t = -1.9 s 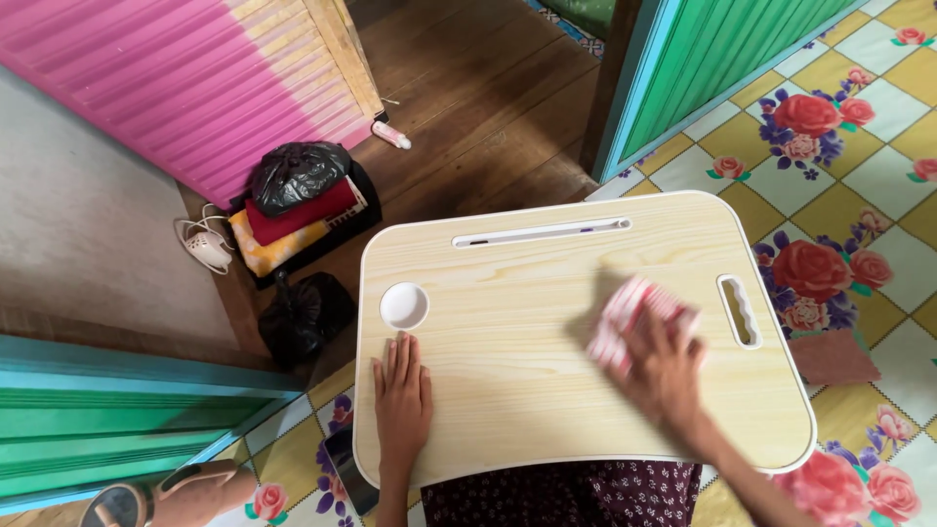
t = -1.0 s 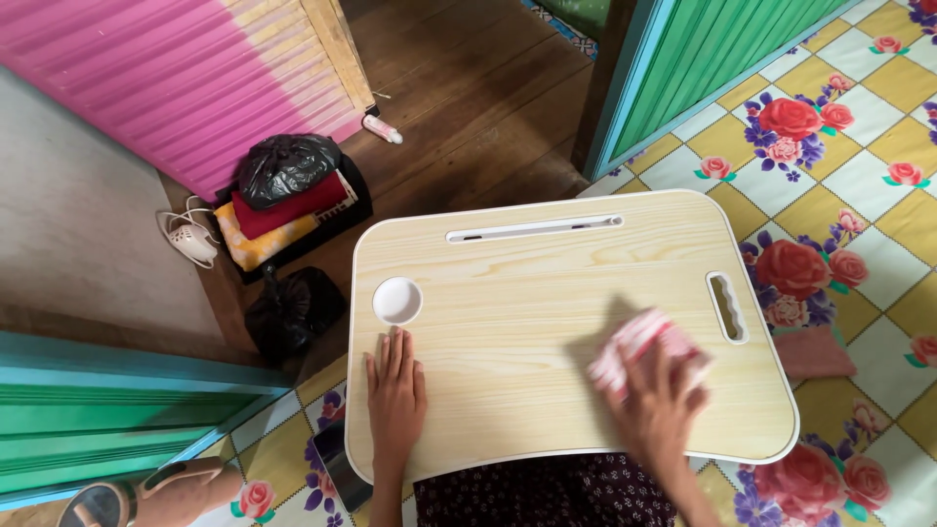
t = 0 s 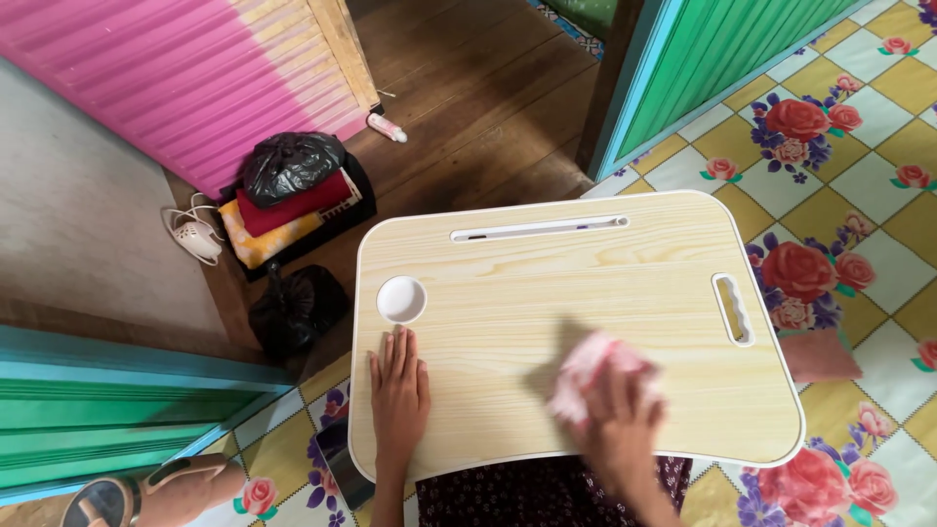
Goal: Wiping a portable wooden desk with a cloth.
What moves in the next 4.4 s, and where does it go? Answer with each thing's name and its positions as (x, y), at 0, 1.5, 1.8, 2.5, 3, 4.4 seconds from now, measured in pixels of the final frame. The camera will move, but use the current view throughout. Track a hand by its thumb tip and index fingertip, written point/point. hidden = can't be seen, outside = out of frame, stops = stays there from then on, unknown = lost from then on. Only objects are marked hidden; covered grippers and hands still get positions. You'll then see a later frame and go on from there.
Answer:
red and white checkered cloth: (603, 381) (535, 267) (519, 289) (460, 299) (467, 384) (434, 217)
right hand: (563, 417)/(571, 366) (502, 307)/(501, 267) (492, 336)/(481, 294) (459, 348)/(436, 320) (476, 435)/(441, 402) (418, 249)/(407, 226)

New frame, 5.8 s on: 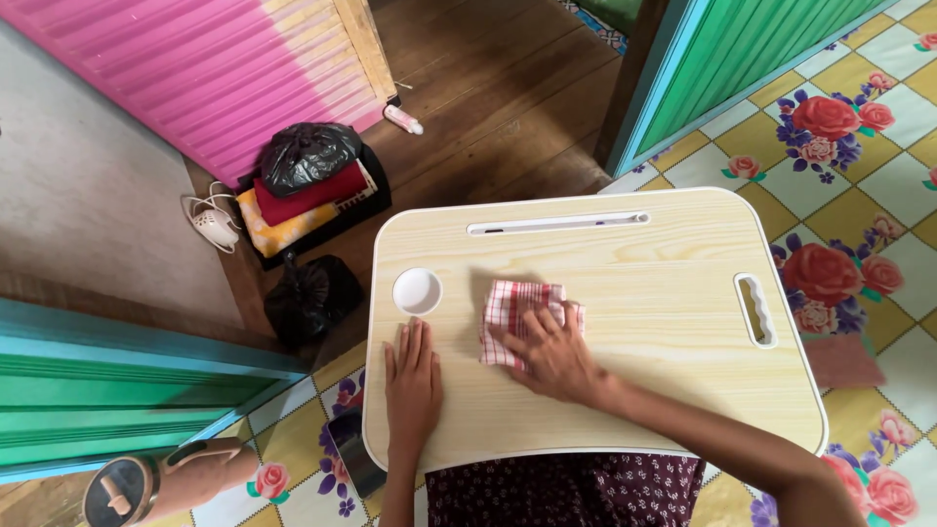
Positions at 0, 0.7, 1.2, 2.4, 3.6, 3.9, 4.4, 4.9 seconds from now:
red and white checkered cloth: (527, 322) (591, 248) (638, 218) (729, 204) (569, 250) (518, 349) (558, 225) (493, 310)
right hand: (502, 359)/(489, 317) (559, 288)/(548, 252) (608, 251)/(608, 219) (676, 212)/(692, 184) (556, 295)/(537, 271) (515, 404)/(488, 368) (530, 264)/(527, 241) (491, 359)/(468, 335)

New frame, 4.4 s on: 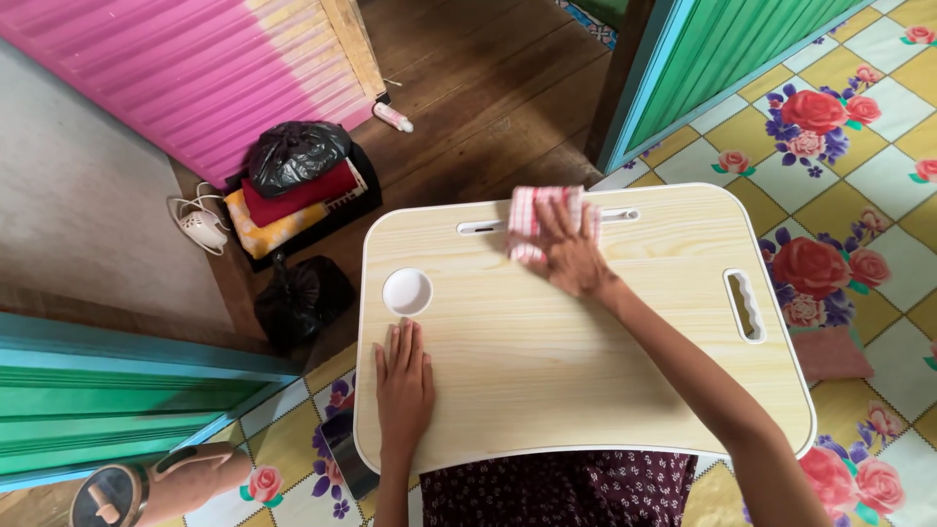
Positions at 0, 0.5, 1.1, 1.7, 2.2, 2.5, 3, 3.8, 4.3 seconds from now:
red and white checkered cloth: (549, 224) (483, 309) (466, 287) (439, 231) (470, 361) (485, 371) (512, 262) (575, 259) (510, 406)
right hand: (521, 263)/(518, 240) (482, 358)/(458, 334) (469, 323)/(443, 307) (416, 276)/(405, 249) (472, 411)/(441, 387) (496, 417)/(468, 395) (490, 308)/(476, 279) (545, 302)/(540, 269) (512, 462)/(484, 429)

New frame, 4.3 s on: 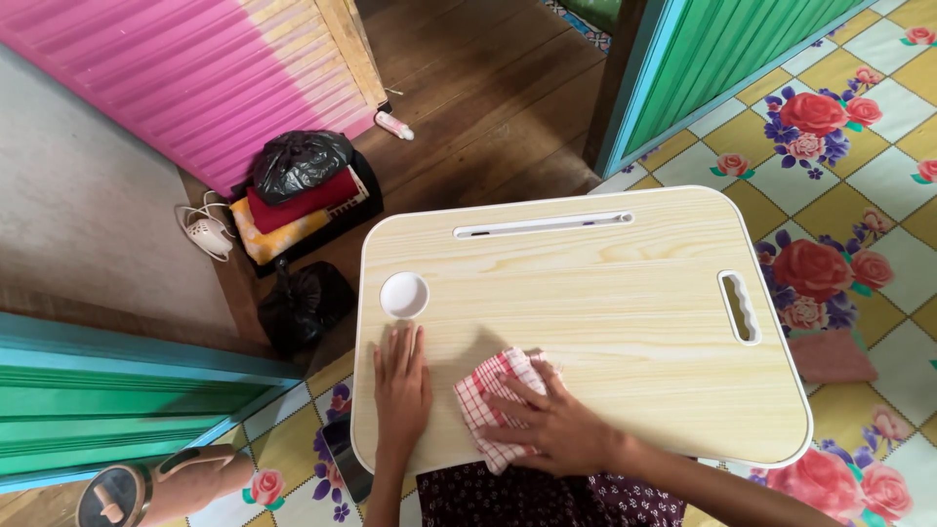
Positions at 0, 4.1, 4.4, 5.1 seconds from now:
red and white checkered cloth: (505, 405) (486, 291) (475, 319) (466, 269)
left hand: (427, 361)/(418, 329) (513, 309)/(506, 276) (502, 344)/(500, 308) (486, 280)/(483, 248)

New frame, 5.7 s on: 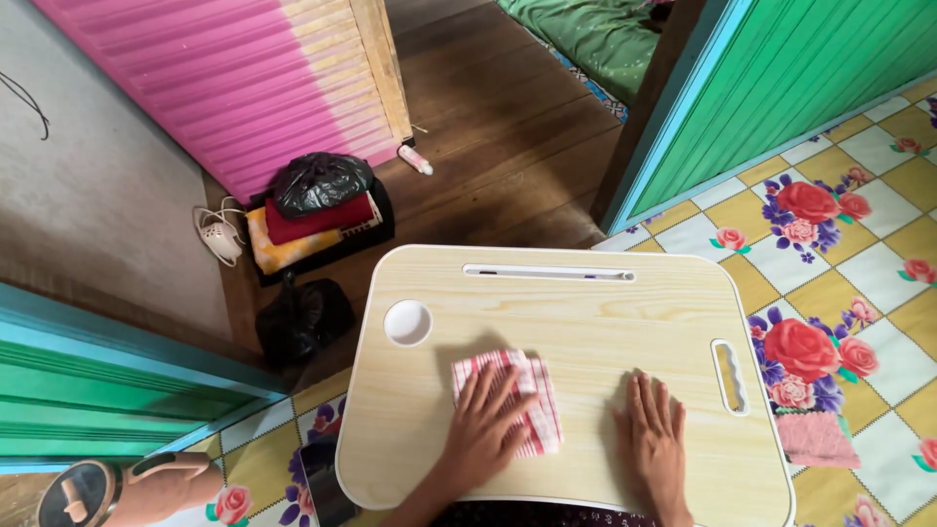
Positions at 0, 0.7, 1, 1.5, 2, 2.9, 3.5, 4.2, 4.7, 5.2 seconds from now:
red and white checkered cloth: (507, 401) (487, 356) (494, 396) (482, 311) (504, 356) (509, 400) (490, 329) (528, 299) (575, 431) (554, 317)
left hand: (525, 424)/(532, 395) (517, 376)/(514, 344) (526, 420)/(513, 373) (514, 328)/(496, 285) (534, 380)/(527, 337) (536, 425)/(534, 380) (520, 360)/(512, 327) (558, 321)/(551, 280) (586, 476)/(605, 432) (577, 355)/(579, 322)

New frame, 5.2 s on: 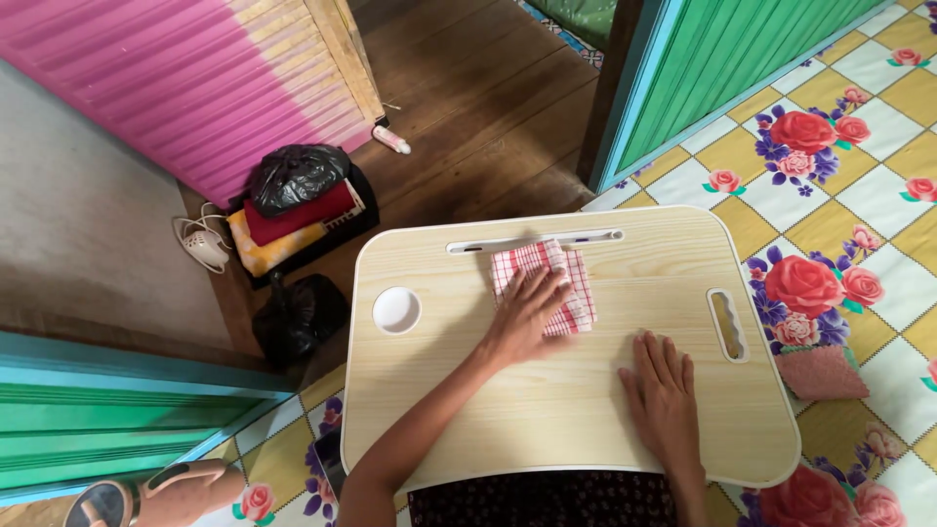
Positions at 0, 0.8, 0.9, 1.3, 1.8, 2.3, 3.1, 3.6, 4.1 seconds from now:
red and white checkered cloth: (543, 288) (530, 283) (522, 267) (565, 384) (570, 326) (572, 423) (560, 318) (581, 295) (583, 370)
left hand: (570, 323)/(569, 289) (557, 325)/(552, 282) (553, 303)/(548, 266) (571, 432)/(591, 398) (591, 323)/(593, 290) (596, 443)/(603, 402) (588, 353)/(581, 305) (613, 331)/(615, 285) (604, 413)/(609, 369)
right hand: (624, 372)/(643, 337) (625, 374)/(641, 338) (624, 374)/(641, 337) (625, 375)/(641, 337) (629, 374)/(642, 341) (628, 375)/(645, 341) (628, 377)/(642, 343) (637, 390)/(649, 351) (651, 397)/(659, 359)

